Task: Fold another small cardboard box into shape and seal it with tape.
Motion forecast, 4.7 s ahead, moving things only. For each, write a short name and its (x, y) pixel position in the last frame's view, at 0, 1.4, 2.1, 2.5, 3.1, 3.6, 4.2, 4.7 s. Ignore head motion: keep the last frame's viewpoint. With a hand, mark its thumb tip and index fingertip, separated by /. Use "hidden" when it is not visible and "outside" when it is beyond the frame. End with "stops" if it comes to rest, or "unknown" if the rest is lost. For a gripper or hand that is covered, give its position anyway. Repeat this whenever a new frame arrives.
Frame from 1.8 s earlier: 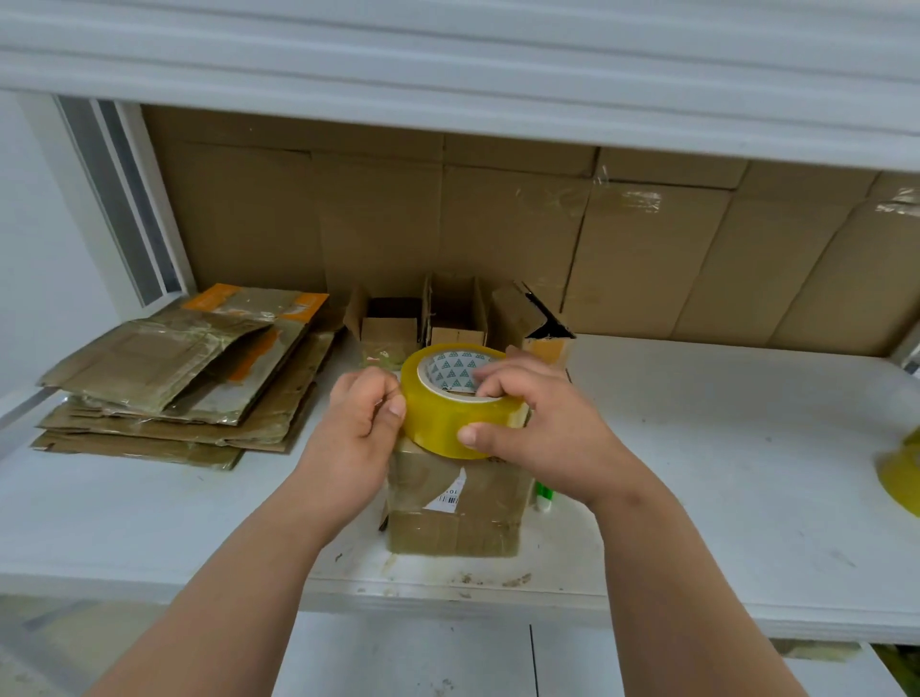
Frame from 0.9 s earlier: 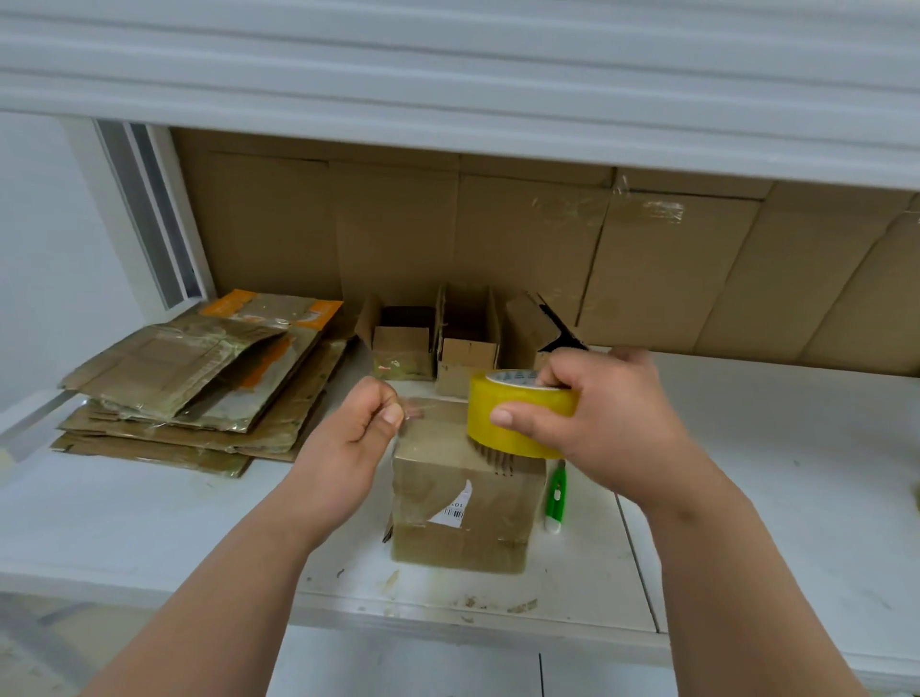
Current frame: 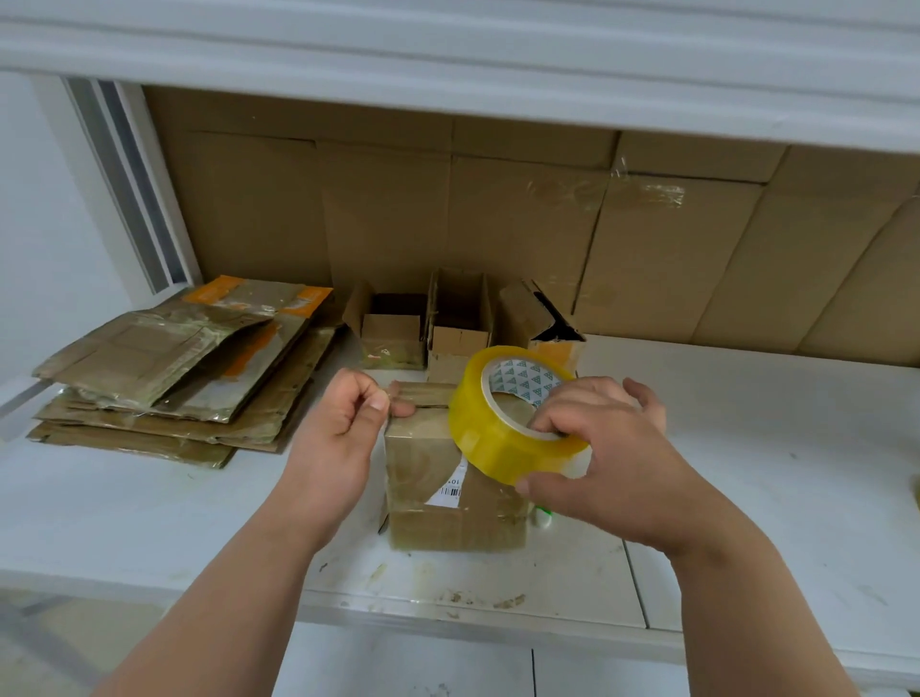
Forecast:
yellow tape roll: (517, 414) (618, 440) (603, 455) (600, 460) (594, 475) (593, 479) (591, 475) (531, 480)
small cardboard box with white label: (453, 477) (453, 477) (453, 477) (453, 477) (458, 471) (459, 471) (477, 470) (440, 428)
left hand: (377, 393)/(384, 414) (366, 392)/(376, 417) (344, 387)/(357, 387) (356, 415)/(367, 425) (378, 446)/(388, 456) (400, 376)/(398, 344) (561, 492)/(543, 391) (471, 421)/(479, 366)
right hand: (521, 482)/(541, 464) (611, 373)/(598, 378) (570, 391)/(584, 414) (561, 400)/(577, 423) (552, 417)/(567, 432) (552, 419)/(568, 436) (552, 425)/(566, 434) (524, 439)/(514, 433)

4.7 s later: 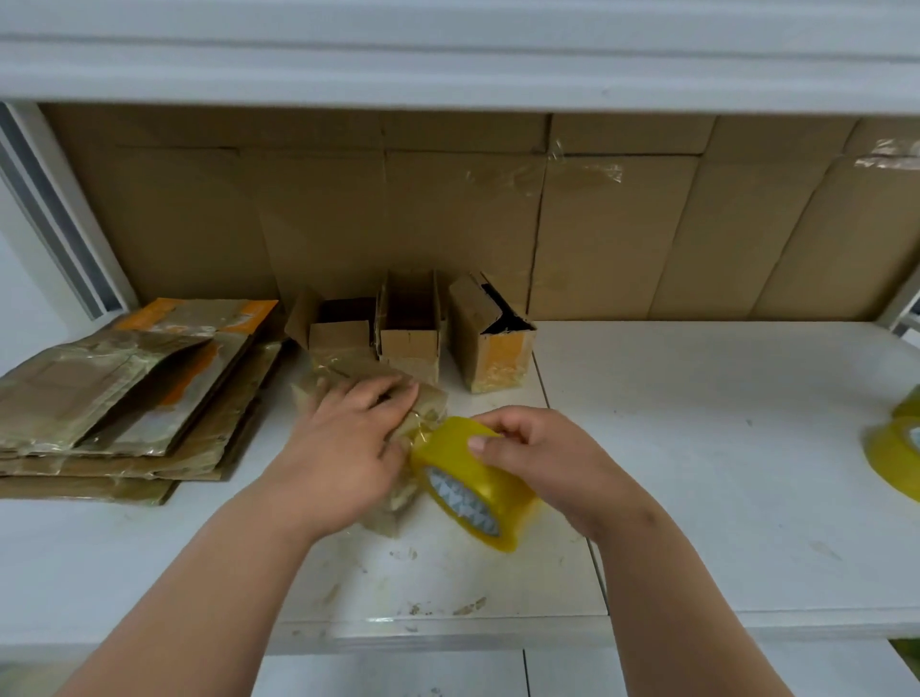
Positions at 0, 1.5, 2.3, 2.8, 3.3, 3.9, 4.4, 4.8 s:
yellow tape roll: (476, 481) (424, 542) (425, 534) stops
small cardboard box with white label: (381, 438) (359, 422) (370, 409) stops
green utility knife: (492, 499) (492, 499) (496, 474) (438, 431) (430, 451) (423, 444) (451, 434) (446, 435)
left hand: (410, 428)/(419, 369) (371, 431)/(361, 385) (387, 456)/(346, 448) (382, 452)/(387, 474) (383, 467)/(390, 462) (388, 456)/(393, 457) (383, 461)/(389, 463) (381, 469)/(390, 470)
right hand: (465, 441)/(456, 435) (457, 538)/(441, 537) (516, 492)/(517, 483) (447, 436)/(443, 443) (424, 441)/(412, 430) (417, 434)/(408, 426) (447, 427)/(431, 414) (444, 429)/(430, 413)

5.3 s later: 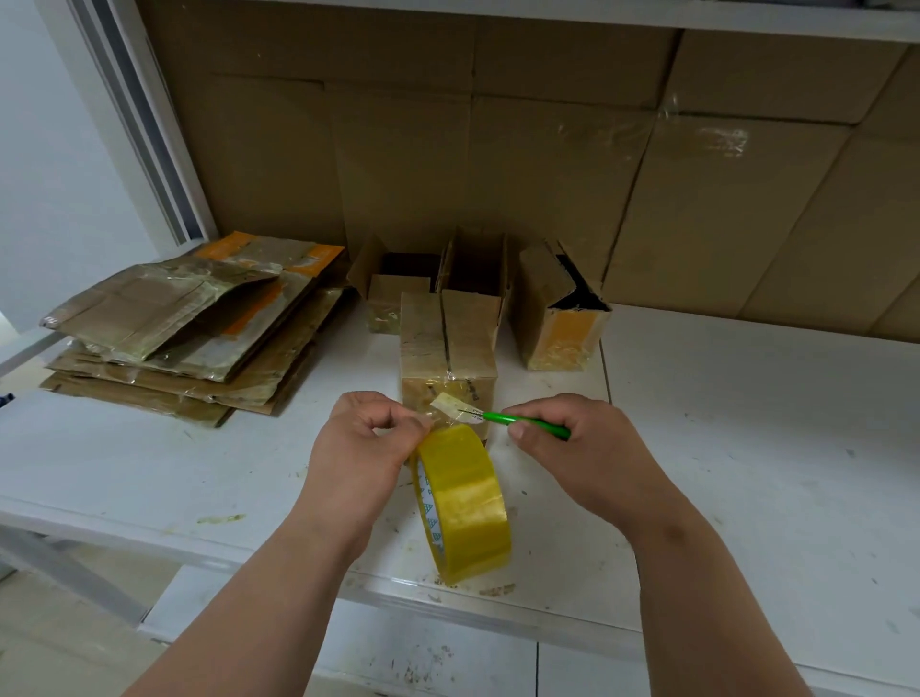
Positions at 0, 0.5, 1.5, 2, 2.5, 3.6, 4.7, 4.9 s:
yellow tape roll: (461, 502) (454, 506) (441, 515) (430, 502) (427, 478) (445, 435) (584, 394) (586, 368)
green utility knife: (523, 423) (507, 421) (527, 474) hidden hidden hidden (558, 493) (558, 493)
left hand: (426, 411)/(430, 426) (433, 418)/(441, 430) (439, 410)/(447, 429) (426, 410)/(429, 421) (424, 395)/(418, 415) (368, 344)/(384, 355) (331, 315)/(329, 312) (336, 321)/(332, 324)
right hand: (512, 421)/(496, 409) (504, 415)/(489, 397) (532, 441)/(534, 434) (472, 389)/(519, 329) (457, 402)/(484, 326) (425, 489)/(472, 480) (570, 337)/(568, 341) (580, 317)/(557, 316)

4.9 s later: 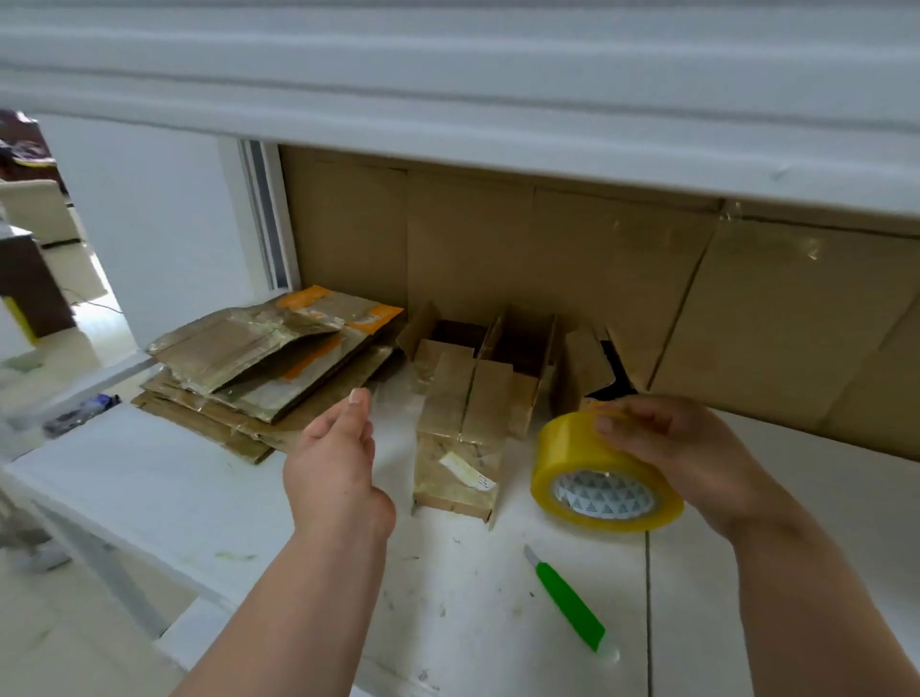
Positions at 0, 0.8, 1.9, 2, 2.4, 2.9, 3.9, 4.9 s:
yellow tape roll: (604, 473) (557, 487) (515, 486) (512, 483) (494, 500) hidden hidden (441, 527)
left hand: (368, 388)/(365, 390) (400, 439)/(402, 463) (426, 400)/(417, 427) (424, 400)/(416, 423) (429, 428)/(428, 419) (450, 452)/(429, 412) (448, 447)/(429, 418) (433, 441)/(414, 382)
right hand: (597, 420)/(582, 411) (539, 446)/(544, 459) (498, 448)/(502, 436) (497, 448)/(495, 420) (487, 454)/(473, 436) (470, 449)/(484, 443) (466, 455)/(485, 445) (440, 505)/(456, 475)

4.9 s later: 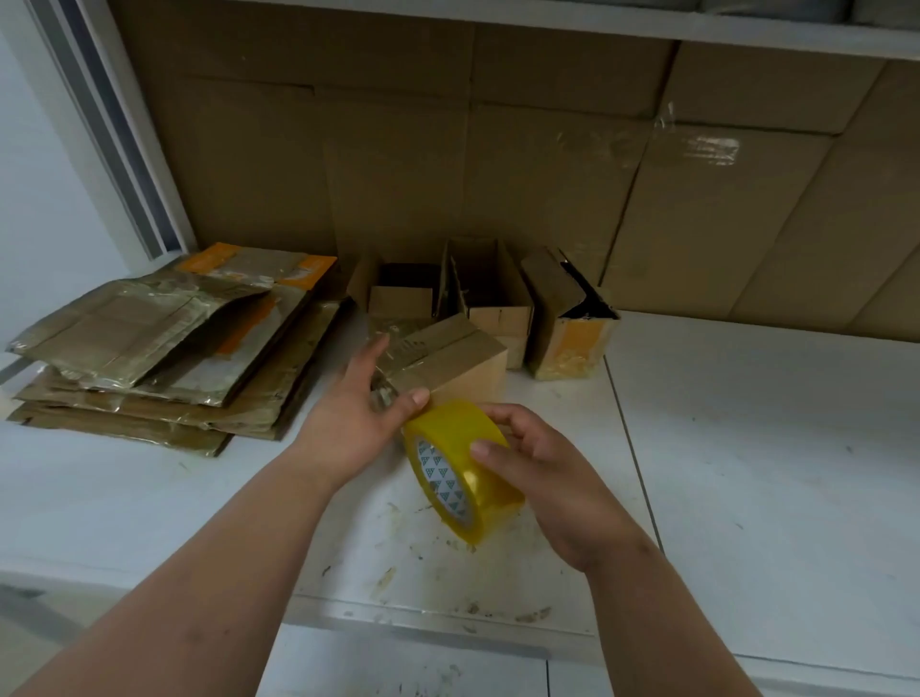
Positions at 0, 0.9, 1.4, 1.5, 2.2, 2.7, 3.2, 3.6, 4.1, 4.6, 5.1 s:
yellow tape roll: (463, 470) (478, 496) (477, 500) (470, 500) stops
green utility knife: (582, 514) (582, 514) (582, 514) (582, 514) (566, 401) (526, 387) (485, 393) (463, 394) (458, 401) (508, 440) (511, 448)
left hand: (427, 388)/(387, 331) (407, 360)/(357, 360) (423, 430)/(425, 440) (420, 430)/(422, 439) (424, 430)/(422, 431) stops
right hand: (461, 449)/(463, 417) (490, 491)/(467, 469) (524, 483)/(504, 453) (550, 452)/(540, 437) (557, 406)/(567, 407) (534, 404)/(541, 393) (484, 389)/(468, 390) (461, 382)/(444, 389) (468, 385)/(448, 392) (522, 420)/(517, 428) (429, 418)/(427, 432)

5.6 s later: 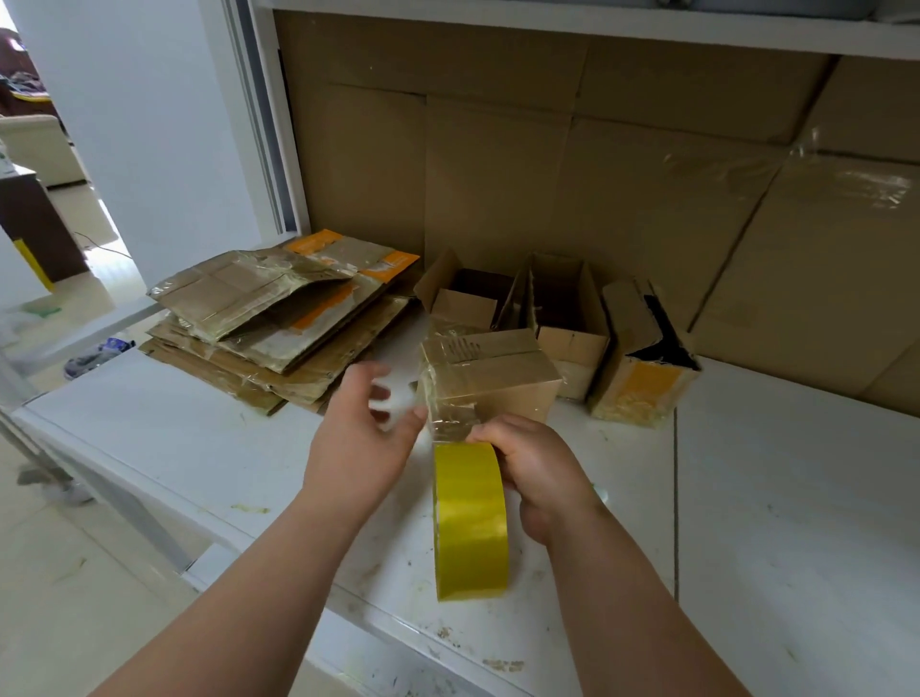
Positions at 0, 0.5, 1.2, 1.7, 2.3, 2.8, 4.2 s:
yellow tape roll: (470, 519) (468, 523) (460, 508) (470, 506) (477, 507) (477, 488) (479, 535)
small cardboard box with white label: (489, 385) (490, 391) (483, 390) (451, 402) (427, 397) (419, 404) (430, 379)
left hand: (428, 402)/(396, 366) (460, 412)/(464, 376) (443, 427)/(450, 373) (409, 406)/(412, 362) (431, 369)/(405, 337) (449, 409)/(440, 354) (475, 439)/(467, 448)
right hand: (465, 434)/(465, 444) (470, 435)/(460, 441) (499, 438)/(497, 443) (493, 419)/(493, 434) (482, 415)/(486, 429) (496, 409)/(505, 419) (471, 441)/(469, 453)

